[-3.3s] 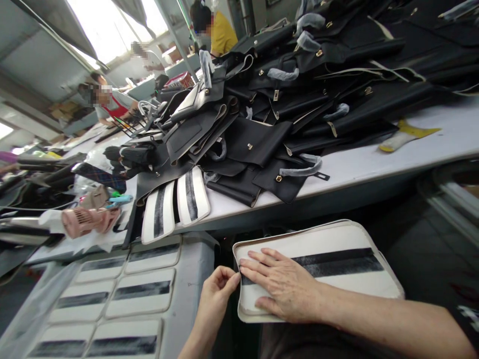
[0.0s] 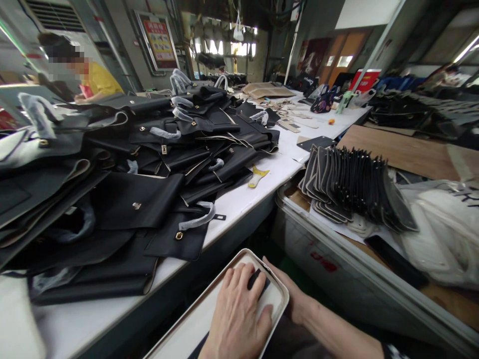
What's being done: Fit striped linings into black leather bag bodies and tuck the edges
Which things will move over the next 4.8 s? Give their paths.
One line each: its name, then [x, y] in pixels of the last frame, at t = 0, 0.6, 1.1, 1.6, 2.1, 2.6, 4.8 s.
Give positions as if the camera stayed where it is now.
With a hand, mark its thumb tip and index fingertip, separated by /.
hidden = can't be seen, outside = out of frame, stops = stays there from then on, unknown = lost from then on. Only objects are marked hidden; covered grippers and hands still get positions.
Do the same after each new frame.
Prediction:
black leather bag with striped white lining panel: [217, 321] [216, 322] [213, 327] [204, 335] [206, 318] [213, 332] [218, 316]
left hand: [270, 307]/[271, 277] [267, 309]/[269, 283] [261, 307]/[261, 268] [267, 311]/[265, 281] [263, 305]/[261, 277] [247, 301]/[249, 277] [220, 300]/[227, 276]

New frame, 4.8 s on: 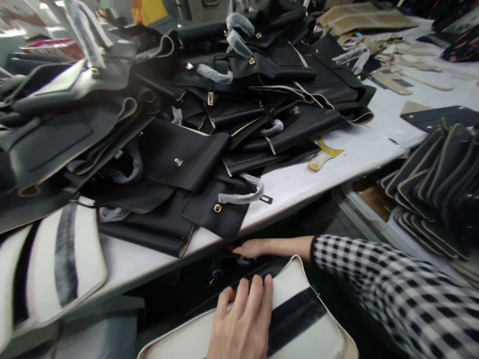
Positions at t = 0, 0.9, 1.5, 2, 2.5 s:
black leather bag with striped white lining panel: [254, 329] outside outside outside outside
left hand: [259, 307]/[270, 281] [186, 339]/[193, 331] [162, 357]/[172, 338] outside/[158, 354] [155, 357]/[161, 344]
right hand: [228, 248]/[234, 262] [207, 296]/[218, 298] [173, 322]/[196, 322] [140, 358]/[177, 339] [161, 358]/[171, 330]

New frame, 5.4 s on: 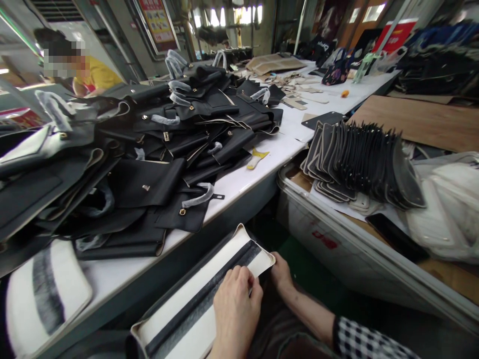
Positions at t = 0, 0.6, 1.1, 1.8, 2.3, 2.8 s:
left hand: [249, 279]/[251, 288] [238, 307]/[242, 301] [228, 312]/[230, 315] outside outside outside
right hand: [271, 260]/[268, 263] [270, 302]/[254, 285] [254, 315]/[242, 299] [229, 355]/[212, 337] [225, 357]/[207, 342] outside/[204, 354]

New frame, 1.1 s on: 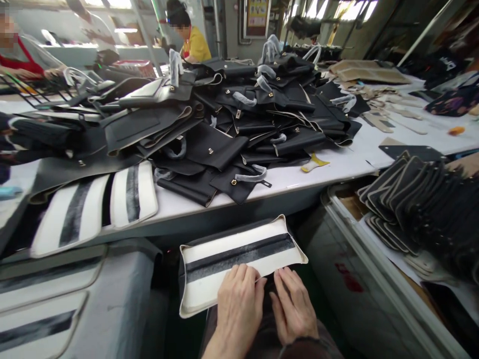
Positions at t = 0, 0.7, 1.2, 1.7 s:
left hand: [257, 278]/[259, 281] [206, 309]/[209, 309] [220, 302]/[221, 304] [220, 292]/[220, 301]
right hand: [277, 294]/[277, 275] [248, 309]/[244, 287] [245, 309]/[240, 288] [239, 315]/[232, 295]

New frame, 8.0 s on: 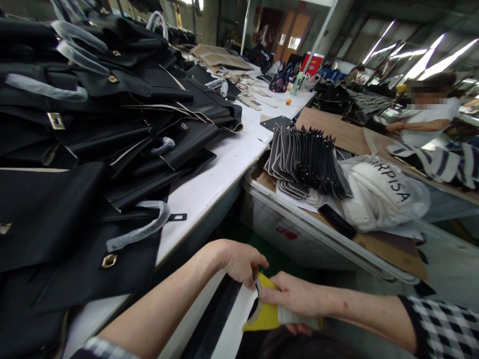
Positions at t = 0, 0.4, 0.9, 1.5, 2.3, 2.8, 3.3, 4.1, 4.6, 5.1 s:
black leather bag with striped white lining panel: [217, 319] [218, 331] outside outside [214, 329] [217, 321] [214, 327] [216, 325] [216, 328] outside
yellow notched scraper tool: [275, 310] [266, 321] [260, 334] [295, 290] [209, 252] hidden hidden [226, 244] [229, 248] [237, 259]
left hand: [249, 293]/[269, 267] [268, 279]/[258, 272] [222, 264]/[215, 244] [204, 279]/[207, 271] [206, 273]/[214, 286] [209, 264]/[220, 265] [214, 267]/[217, 283] [216, 266]/[216, 265] [215, 264]/[213, 280] [219, 269]/[216, 276]
right hand: [258, 294]/[269, 315] [251, 293]/[267, 334] [253, 296]/outside [282, 292]/[272, 298] [209, 258]/[211, 272] unknown

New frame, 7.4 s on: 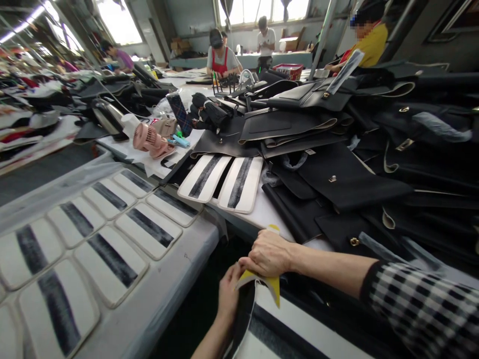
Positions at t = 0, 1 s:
yellow notched scraper tool: [266, 273] [281, 292]
right hand: [241, 261]/[261, 263] [251, 272]/[273, 280]

